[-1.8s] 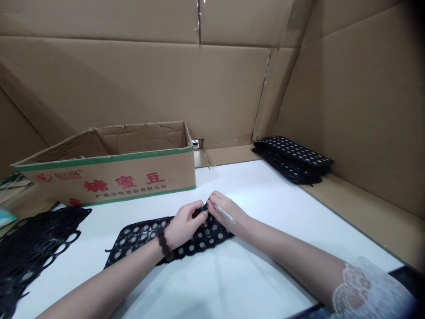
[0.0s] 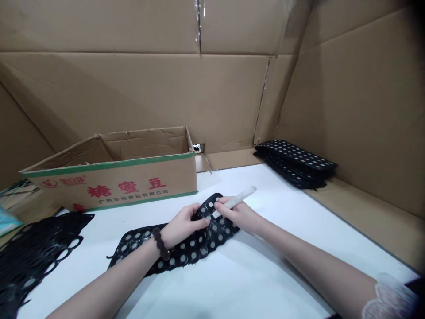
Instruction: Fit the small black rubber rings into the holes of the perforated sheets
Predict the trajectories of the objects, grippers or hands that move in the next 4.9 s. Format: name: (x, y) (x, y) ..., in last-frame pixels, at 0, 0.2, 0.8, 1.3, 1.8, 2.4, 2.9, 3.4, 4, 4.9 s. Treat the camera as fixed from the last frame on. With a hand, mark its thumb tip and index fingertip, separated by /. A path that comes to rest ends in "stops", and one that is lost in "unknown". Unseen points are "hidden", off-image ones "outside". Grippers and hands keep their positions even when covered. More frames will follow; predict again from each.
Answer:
white pen-shaped tube tool: (234, 201) (234, 201) (234, 199) (233, 207) (231, 201) (234, 199) (234, 203) (233, 200) (233, 202) (235, 214)

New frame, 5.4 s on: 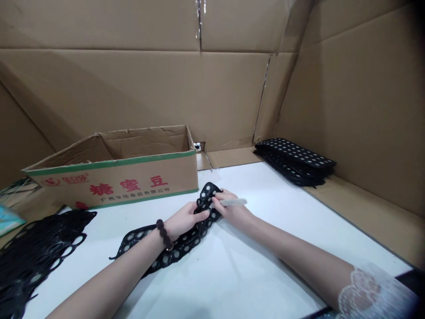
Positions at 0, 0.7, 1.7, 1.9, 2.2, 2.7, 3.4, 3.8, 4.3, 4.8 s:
white pen-shaped tube tool: (230, 203) (233, 198) (223, 203) (232, 200) (233, 196) (235, 195) (229, 201) stops
left hand: (211, 212)/(209, 215) (210, 221)/(212, 219) (209, 215)/(210, 213) (211, 217)/(213, 216) (208, 208)/(197, 188) (208, 224)/(210, 227) (213, 226)/(210, 234) (213, 226)/(211, 235) stops
right hand: (213, 198)/(219, 208) (216, 202)/(219, 215) (211, 200)/(218, 209) (215, 201)/(221, 213) (217, 200)/(224, 209) (221, 203)/(225, 207) (222, 210)/(224, 203) (223, 213)/(225, 209) stops

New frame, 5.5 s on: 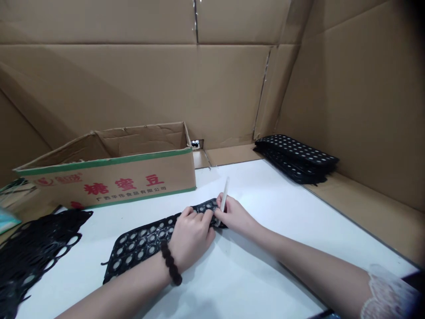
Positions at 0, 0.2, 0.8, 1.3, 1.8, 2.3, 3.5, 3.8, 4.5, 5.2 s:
white pen-shaped tube tool: (224, 199) (224, 202) (225, 199) (225, 192) (225, 193) (229, 192) (232, 189) (231, 190) (230, 190) (229, 195)
left hand: (207, 225)/(210, 222) (206, 226)/(213, 225) (214, 221)/(207, 213) (190, 200)/(186, 209) (185, 201)/(174, 209) (198, 209)/(200, 205) (203, 206)/(211, 202) (209, 205)/(207, 207) (213, 203)/(210, 201) (211, 204)/(208, 203)
right hand: (219, 211)/(222, 209) (216, 207)/(220, 209) (216, 201)/(220, 204) (218, 193)/(218, 198) (217, 196)/(216, 201) (220, 194)/(219, 195) (222, 191)/(222, 193) (222, 192)/(222, 195) (223, 192)/(222, 194) (218, 198)/(221, 200)

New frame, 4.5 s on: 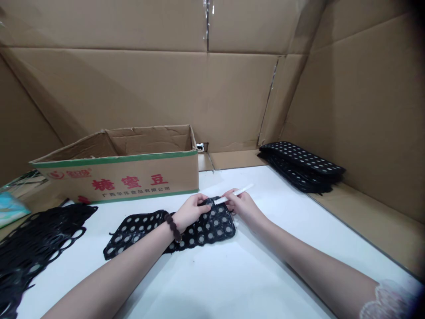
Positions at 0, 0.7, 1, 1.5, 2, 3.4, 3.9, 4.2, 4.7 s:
white pen-shaped tube tool: (233, 194) (233, 198) (233, 197) (229, 195) (231, 196) (213, 210) (211, 215) stops
left hand: (215, 206)/(213, 204) (214, 206)/(211, 206) (213, 206)/(210, 205) (215, 205)/(214, 200) (216, 203)/(214, 202) (219, 194)/(222, 200) (212, 190)/(218, 196) stops
right hand: (226, 195)/(225, 198) (221, 200)/(223, 203) (221, 198)/(223, 200) (223, 192)/(226, 201) (225, 193)/(223, 205) (210, 216)/(210, 228) (207, 214)/(205, 233) (211, 210)/(205, 232) (207, 213)/(205, 234)

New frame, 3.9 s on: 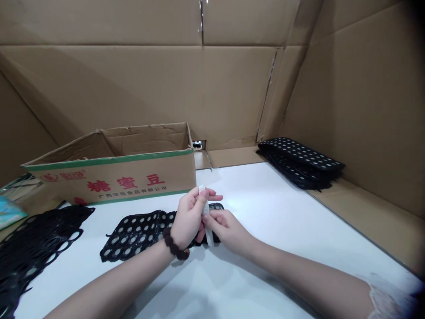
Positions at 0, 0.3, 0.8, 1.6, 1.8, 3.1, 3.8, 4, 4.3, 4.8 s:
white pen-shaped tube tool: (207, 215) (208, 215) (206, 216) (206, 212) (207, 212) (212, 208) (210, 208) (210, 207) (210, 209) (210, 216)
left hand: (207, 190)/(214, 196) (210, 191)/(216, 196) (209, 192)/(215, 199) (209, 197)/(218, 199) (210, 199)/(220, 205) (208, 191)/(214, 189) (207, 195)/(211, 189) (207, 194)/(209, 191) (209, 196)/(207, 200) (207, 195)/(203, 202)
right hand: (202, 214)/(201, 234) (206, 211)/(200, 232) (202, 214)/(200, 234) (205, 218)/(200, 229) (205, 218)/(199, 228) (211, 205)/(213, 216) (210, 209)/(217, 220) (210, 209)/(218, 221) (210, 211)/(216, 222) (210, 210)/(211, 225)

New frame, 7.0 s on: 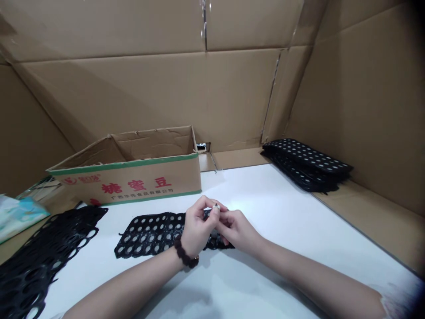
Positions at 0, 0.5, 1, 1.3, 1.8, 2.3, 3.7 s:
left hand: (218, 208)/(219, 213) (219, 207)/(226, 205) (217, 209)/(225, 212) (217, 209)/(225, 214) (221, 209)/(227, 204) (219, 207)/(229, 212) (220, 205)/(230, 210)
right hand: (211, 220)/(220, 234) (214, 218)/(215, 230) (213, 217)/(220, 233) (213, 218)/(220, 234) (213, 216)/(214, 229) (214, 218)/(219, 232) (214, 217)/(212, 228)

